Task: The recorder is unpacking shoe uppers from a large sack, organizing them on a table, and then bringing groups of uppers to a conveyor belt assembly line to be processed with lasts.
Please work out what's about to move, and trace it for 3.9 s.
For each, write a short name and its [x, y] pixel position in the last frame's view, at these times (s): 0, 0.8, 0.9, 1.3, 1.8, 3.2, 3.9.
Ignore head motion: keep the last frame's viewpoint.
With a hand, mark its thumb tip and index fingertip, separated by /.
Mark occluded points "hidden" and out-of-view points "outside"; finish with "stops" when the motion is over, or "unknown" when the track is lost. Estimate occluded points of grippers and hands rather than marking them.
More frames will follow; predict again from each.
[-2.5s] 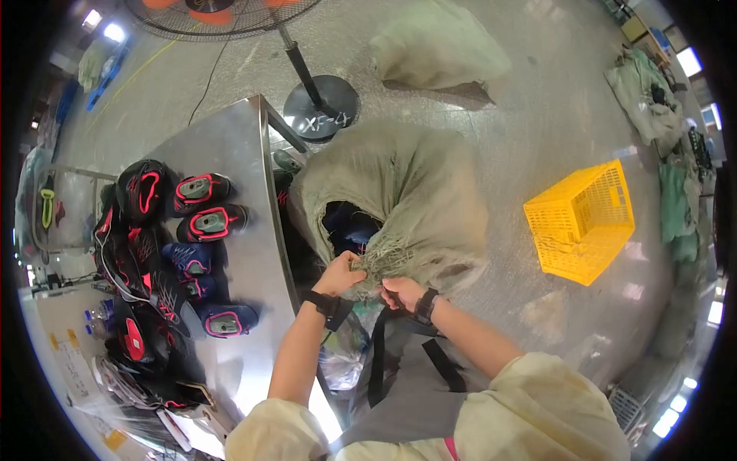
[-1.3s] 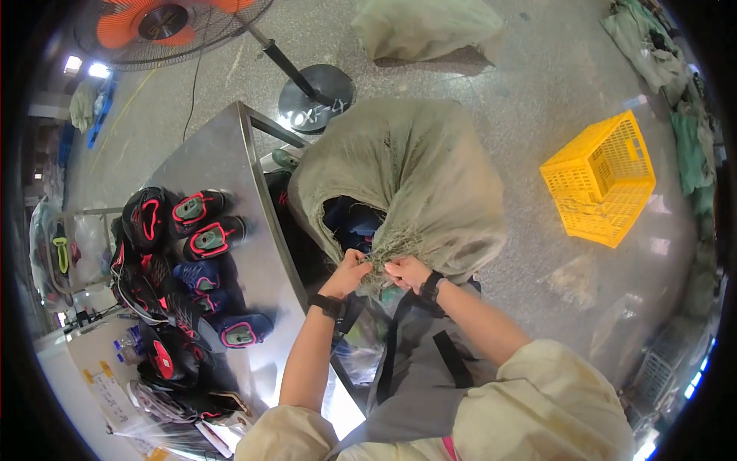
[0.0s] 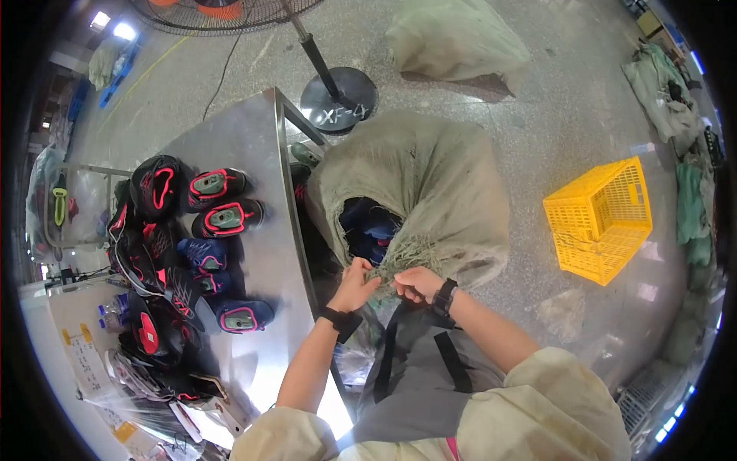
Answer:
small thread snips: hidden hidden hidden [397, 277] hidden [435, 251] [431, 250]
left hand: [378, 280]/[367, 269] [374, 281]/[366, 267] [374, 280]/[365, 268] [368, 294]/[359, 278] [371, 294]/[366, 287] [423, 260]/[415, 257] [428, 255]/[420, 255]
right hand: [397, 275]/[394, 285] [385, 270]/[392, 281] [385, 268]/[393, 281] [390, 266]/[391, 278] [387, 256]/[382, 244] [433, 241]/[439, 252] [426, 244]/[433, 253]

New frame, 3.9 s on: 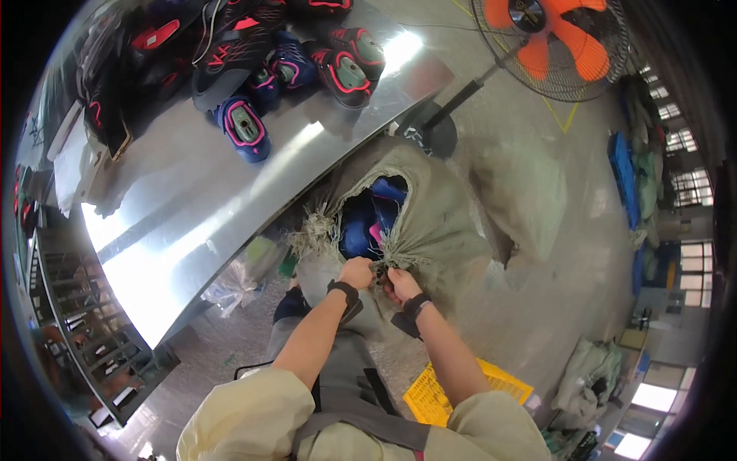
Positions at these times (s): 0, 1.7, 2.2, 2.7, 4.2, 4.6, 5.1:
large gray-green woven sack: [409, 225] [406, 217] [406, 234] [390, 227] [395, 237] [402, 236] [392, 240]
small thread snips: [385, 274] [377, 272] [374, 276] [372, 280] hidden hidden [347, 157]
left hand: [375, 276]/[369, 269] [364, 272]/[371, 275] [359, 275]/[361, 280] [350, 274]/[346, 272] [284, 340]/[287, 332] [296, 332]/[303, 320] [211, 302]/[170, 268]
right hand: [389, 267]/[383, 278] [384, 268]/[377, 277] [367, 279]/[366, 275] [377, 277]/[372, 288] [373, 265]/[381, 254] [502, 241]/[505, 238] [348, 164]/[350, 145]

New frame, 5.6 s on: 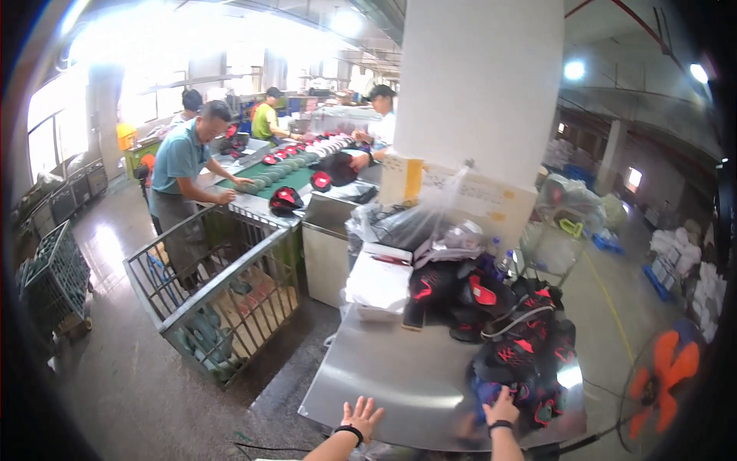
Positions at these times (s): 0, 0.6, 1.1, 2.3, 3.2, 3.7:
blue and pink shoe on a green last: [492, 398] [503, 393] [509, 404] stops
small thread snips: [512, 430] [512, 408] [450, 390] hidden hidden hidden
left hand: [368, 441]/[382, 410] [365, 439]/[375, 404] [363, 446]/[373, 411] [354, 434]/[371, 401] [350, 432]/[369, 395] [356, 436]/[373, 397]
right hand: [486, 409]/[508, 389] [511, 412]/[530, 392] [451, 393]/[450, 391] outside outside outside

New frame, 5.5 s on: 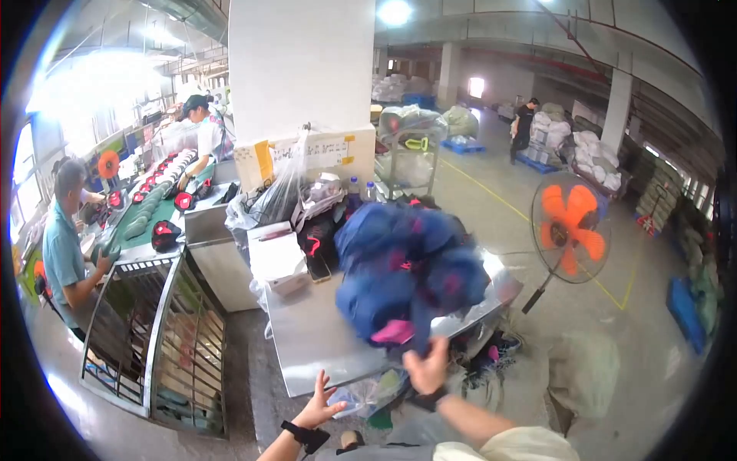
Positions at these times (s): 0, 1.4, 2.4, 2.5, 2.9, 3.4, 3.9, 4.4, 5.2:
bundle of blue and pink shoe uppers: [403, 274] [378, 292] [384, 293] [386, 293] [394, 288] [383, 288] [361, 311] [355, 316] [356, 305]
left hand: [347, 405]/[323, 375] [333, 345]/[320, 324] [288, 312]/[286, 287] [287, 304]/[287, 280] [357, 301]/[372, 286] [320, 252]/[328, 246] [337, 280]/[345, 268] [331, 286]/[339, 273] [323, 283]/[322, 278]
right hand: [410, 347]/[426, 333] [417, 350]/[431, 352] [416, 338]/[432, 331] [417, 338]/[433, 329] [391, 320]/[394, 299] [392, 330]/[394, 313] [397, 292]/[396, 279] [369, 275]/[367, 268] [394, 282]/[395, 262]

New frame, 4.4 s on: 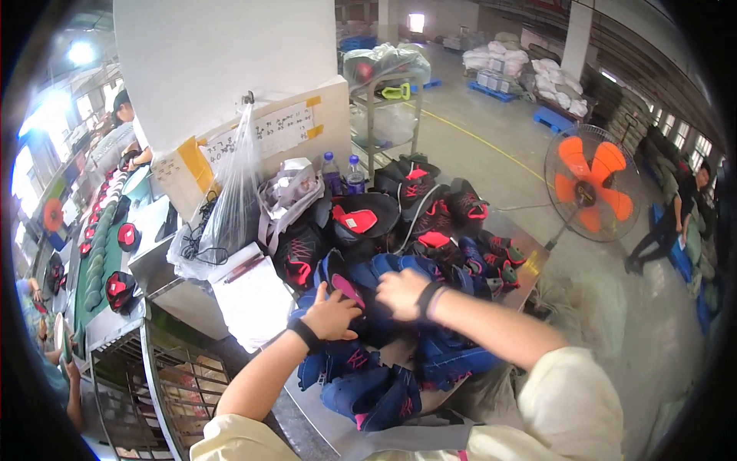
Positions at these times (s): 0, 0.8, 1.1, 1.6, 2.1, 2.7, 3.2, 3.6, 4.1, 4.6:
bundle of blue and pink shoe uppers: [380, 340] [386, 327] [410, 298] [413, 291] [420, 281] [436, 287] [438, 313] [394, 322] [374, 334] [375, 342]
left hand: [353, 336]/[356, 311] [340, 333]/[334, 322] [397, 282]/[392, 278] [346, 282]/[354, 279] [330, 298]/[340, 291] [336, 288]/[335, 282] [464, 340]/[456, 335] [340, 326]/[342, 333] [349, 355]/[340, 328] [337, 350]/[332, 348]
right hand: [399, 305]/[392, 294] [446, 319]/[443, 293] [412, 317]/[416, 310] [392, 314]/[388, 308] [375, 305]/[375, 280] [358, 322]/[351, 309] [335, 313]/[335, 301] [371, 299]/[369, 291] [368, 319]/[373, 323] [392, 305]/[407, 304]

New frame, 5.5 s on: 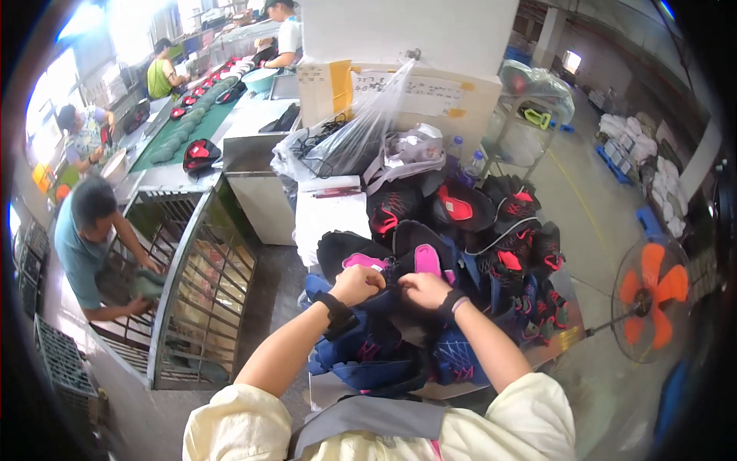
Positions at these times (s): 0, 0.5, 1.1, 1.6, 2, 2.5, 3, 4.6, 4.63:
bundle of blue and pink shoe uppers: [391, 311] [392, 310] [390, 308] [384, 303] [383, 283] [379, 302] [418, 314] [375, 302] [378, 301]
black tie cord: [390, 280] [390, 275] [392, 276] [370, 268] [405, 270] [461, 240] [357, 265] [432, 216] [462, 212]
left hand: [378, 292]/[377, 287] [384, 282]/[385, 266] [373, 278]/[381, 274] [367, 264]/[369, 264] [406, 292]/[398, 288] [401, 283]/[400, 281] [343, 238]/[351, 259] [374, 286]/[365, 283] [376, 287]/[367, 283]
right hand: [412, 287]/[406, 279] [402, 282]/[402, 283] [406, 283]/[402, 276] [386, 272]/[389, 269] [407, 269]/[406, 274] [485, 250]/[477, 253] [592, 218]/[591, 216] [469, 190]/[457, 243] [515, 177]/[493, 237]

